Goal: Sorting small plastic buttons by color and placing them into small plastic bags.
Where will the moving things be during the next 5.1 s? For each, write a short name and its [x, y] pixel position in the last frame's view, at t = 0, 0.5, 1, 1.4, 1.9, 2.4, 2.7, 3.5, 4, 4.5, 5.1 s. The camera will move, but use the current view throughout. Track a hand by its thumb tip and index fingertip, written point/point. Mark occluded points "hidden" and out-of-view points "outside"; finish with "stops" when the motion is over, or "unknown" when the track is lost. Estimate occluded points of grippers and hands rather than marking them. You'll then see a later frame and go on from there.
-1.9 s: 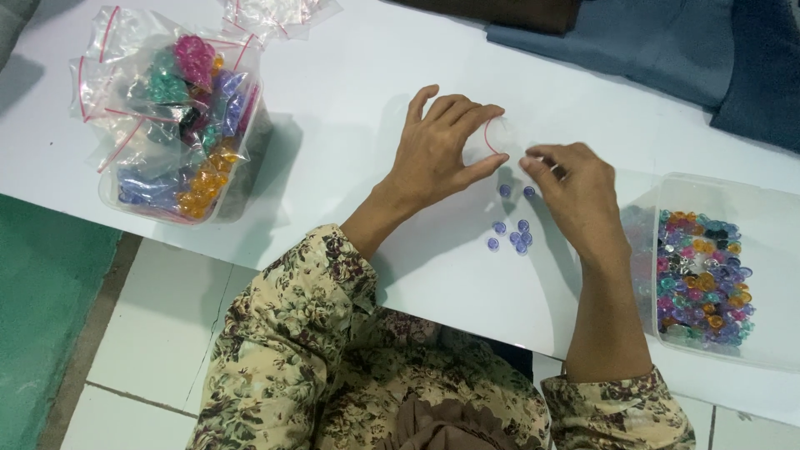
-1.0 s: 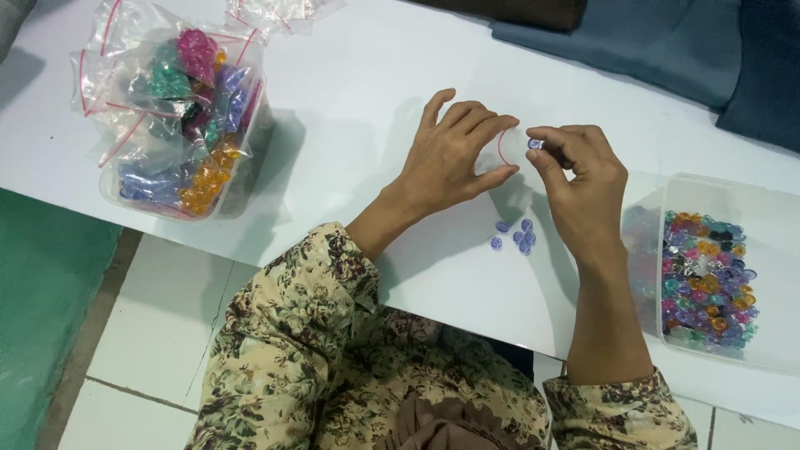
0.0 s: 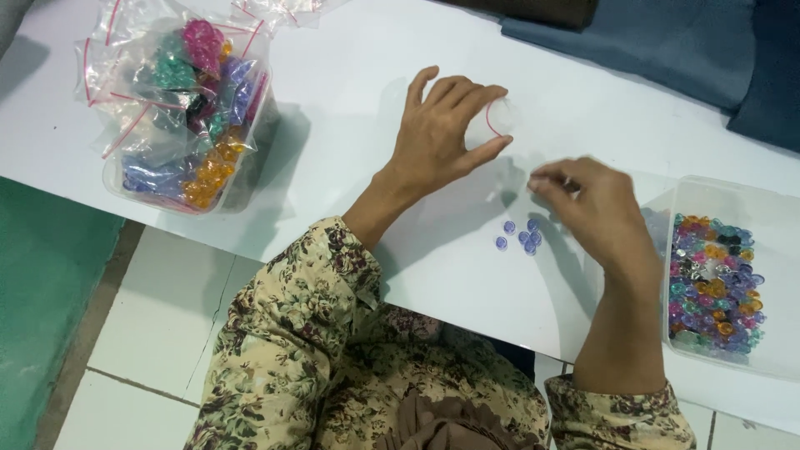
small clear zip bag with red seal: [489, 122] [492, 129] [499, 144] [506, 153] [504, 149] [488, 129] [494, 139] [514, 173] [490, 126] [501, 141] [508, 163]
pair of purple buttons: [520, 226] [539, 194] [560, 157] [528, 153] hidden hidden hidden hidden hidden hidden hidden
pair of purple buttons: [512, 240] [512, 240] [512, 240] [512, 240] [512, 240] [499, 236] [509, 220] [546, 156] hidden hidden hidden
pair of purple buttons: [532, 243] [532, 243] [532, 243] [532, 243] [532, 243] [532, 243] [532, 243] [532, 243] hidden hidden [544, 165]
left hand: [510, 137]/[501, 94] [510, 146]/[503, 103] [516, 158]/[514, 115] [523, 170]/[524, 126] [521, 166]/[521, 121] [507, 144]/[504, 104] [514, 158]/[513, 115] [530, 197]/[535, 148] [511, 144]/[510, 100] [521, 162]/[521, 116] [529, 187]/[535, 139]
right hand: [534, 183]/[530, 175] [493, 225]/[479, 225] [564, 163]/[541, 148] [546, 156]/[524, 149] [550, 144]/[544, 134] [500, 248]/[491, 239] [506, 231]/[491, 224] [537, 162]/[543, 149] [514, 246]/[522, 226] [510, 236]/[495, 228] [538, 167]/[543, 154]

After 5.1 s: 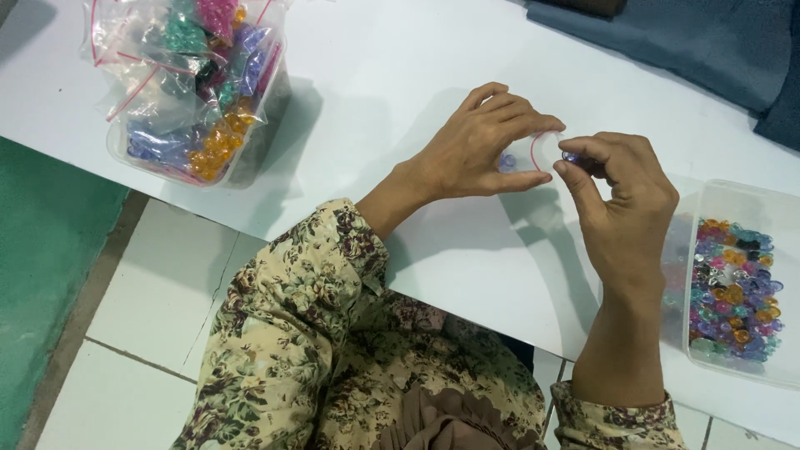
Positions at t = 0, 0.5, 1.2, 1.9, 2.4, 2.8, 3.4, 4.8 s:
small clear zip bag with red seal: [529, 154] [533, 162] [530, 146] [582, 114] [590, 119] [591, 128] [564, 121] [551, 139]
left hand: [549, 181]/[558, 130] [549, 187]/[565, 140] [538, 116]/[566, 118] [557, 147]/[563, 131] [550, 154]/[550, 139] [555, 150]/[554, 144] [546, 134]/[538, 145] [548, 138]/[541, 146]
right hand: [561, 159]/[567, 146] [578, 146]/[580, 133] [542, 162]/[557, 105] [578, 132]/[578, 129] [571, 135]/[578, 130] [562, 135]/[560, 154] [554, 134]/[555, 155] [554, 138]/[561, 142]

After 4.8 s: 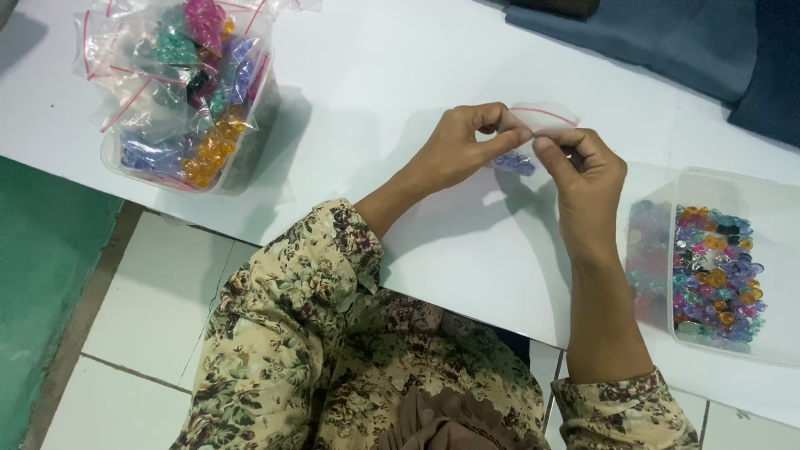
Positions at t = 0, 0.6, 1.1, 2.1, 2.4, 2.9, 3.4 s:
small clear zip bag with red seal: [530, 138] [524, 143] [523, 133] [423, 169] [292, 113] [129, 19] [126, 22]
left hand: [527, 136]/[521, 144] [531, 138]/[527, 141] [526, 123]/[525, 127] [392, 146]/[392, 144] [230, 88]/[225, 100] [63, 5]/[52, 11] [76, 16]/[55, 4]
right hand: [533, 137]/[540, 140] [534, 134]/[539, 138] [522, 148]/[524, 149] [443, 166]/[438, 162] [327, 107]/[324, 85] [158, 12]/outside [149, 15]/outside

